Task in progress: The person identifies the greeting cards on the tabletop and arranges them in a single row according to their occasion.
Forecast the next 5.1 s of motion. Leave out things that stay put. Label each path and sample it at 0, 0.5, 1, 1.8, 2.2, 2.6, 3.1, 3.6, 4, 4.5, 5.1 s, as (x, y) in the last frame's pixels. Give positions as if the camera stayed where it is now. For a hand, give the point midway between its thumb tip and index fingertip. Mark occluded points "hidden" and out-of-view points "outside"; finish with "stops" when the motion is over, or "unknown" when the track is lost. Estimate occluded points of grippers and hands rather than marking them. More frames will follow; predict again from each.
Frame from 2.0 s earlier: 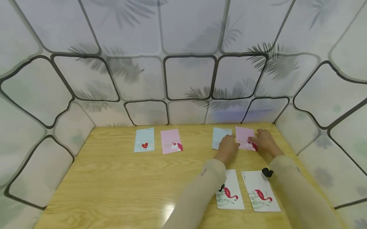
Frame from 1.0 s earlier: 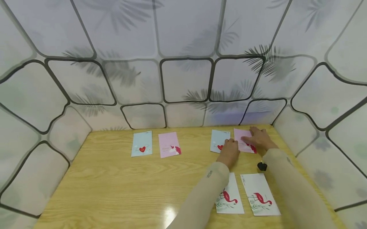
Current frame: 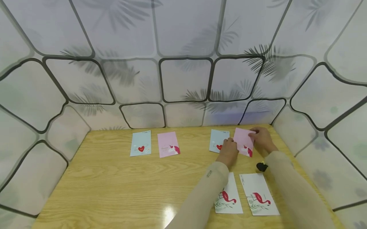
pink unicorn greeting card: (244, 142) (247, 140) (247, 140) (237, 158) (228, 166) (218, 169) (204, 174) (194, 182) (192, 187) (191, 189) (192, 190)
left hand: (237, 148) (236, 135) (240, 126) (229, 136) (219, 143) (209, 147) (195, 152) (185, 161) (182, 166) (182, 169) (182, 171)
right hand: (249, 133) (255, 127) (256, 125) (246, 141) (237, 148) (227, 151) (214, 155) (204, 163) (200, 167) (199, 169) (199, 172)

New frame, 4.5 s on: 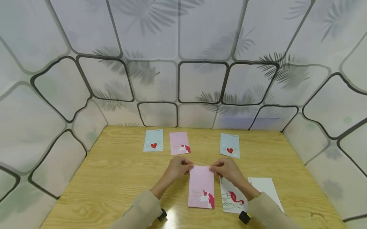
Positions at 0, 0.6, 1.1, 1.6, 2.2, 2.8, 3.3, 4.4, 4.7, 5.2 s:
left hand: (193, 166) (193, 169) (193, 168) (192, 168) (192, 169) (191, 169) (180, 153) (170, 127) (170, 128) (172, 134)
right hand: (210, 168) (209, 171) (209, 171) (209, 171) (209, 171) (209, 170) (210, 158) (197, 128) (192, 130) (188, 136)

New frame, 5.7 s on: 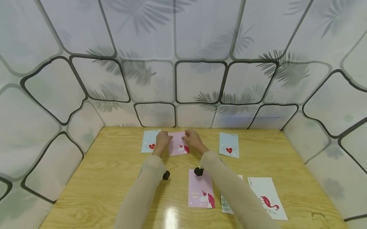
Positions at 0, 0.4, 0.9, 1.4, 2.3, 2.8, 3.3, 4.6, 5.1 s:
pink unicorn greeting card: (179, 144) (180, 144) (182, 143) (178, 144) (174, 150) (170, 158) (168, 168) (169, 184) (168, 185)
left hand: (170, 135) (169, 136) (172, 131) (171, 129) (165, 132) (161, 139) (159, 148) (161, 166) (161, 168)
right hand: (185, 137) (186, 138) (187, 133) (187, 131) (185, 134) (182, 141) (179, 150) (178, 168) (178, 170)

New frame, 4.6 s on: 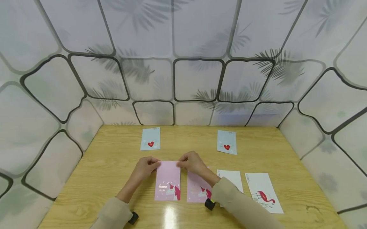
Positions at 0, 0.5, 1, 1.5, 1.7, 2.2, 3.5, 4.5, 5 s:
left hand: (160, 164) (160, 165) (160, 165) (160, 166) (160, 167) (159, 167) (170, 141) (203, 131) (210, 134)
right hand: (177, 165) (177, 167) (177, 167) (178, 167) (178, 167) (178, 166) (204, 141) (234, 132) (237, 134)

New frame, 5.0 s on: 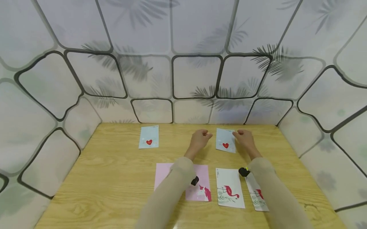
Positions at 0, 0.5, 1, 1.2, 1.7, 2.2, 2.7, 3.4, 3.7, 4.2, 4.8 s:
light blue heart greeting card: (225, 140) (226, 139) (226, 138) (226, 138) (225, 138) (223, 135) (219, 132) (216, 127) (211, 128) (202, 132) (187, 140)
left hand: (210, 132) (215, 133) (217, 135) (217, 136) (217, 137) (215, 134) (212, 125) (207, 116) (203, 115) (193, 118) (178, 124)
right hand: (236, 132) (235, 132) (232, 133) (232, 131) (231, 134) (229, 129) (226, 127) (224, 122) (220, 123) (212, 121) (198, 126)

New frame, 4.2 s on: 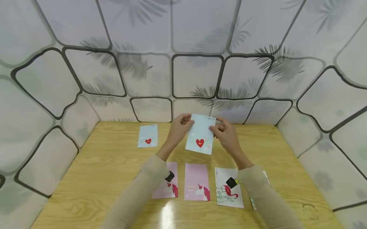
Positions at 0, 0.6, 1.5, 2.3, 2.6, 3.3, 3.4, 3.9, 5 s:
light blue heart greeting card: (201, 134) (185, 141) (157, 149) (141, 160) (136, 165) (136, 173) stops
left hand: (193, 119) (177, 124) (149, 131) (134, 142) (129, 146) (128, 156) (129, 157) (129, 158) (129, 162)
right hand: (211, 122) (197, 127) (169, 135) (154, 146) (149, 151) (148, 159) stops

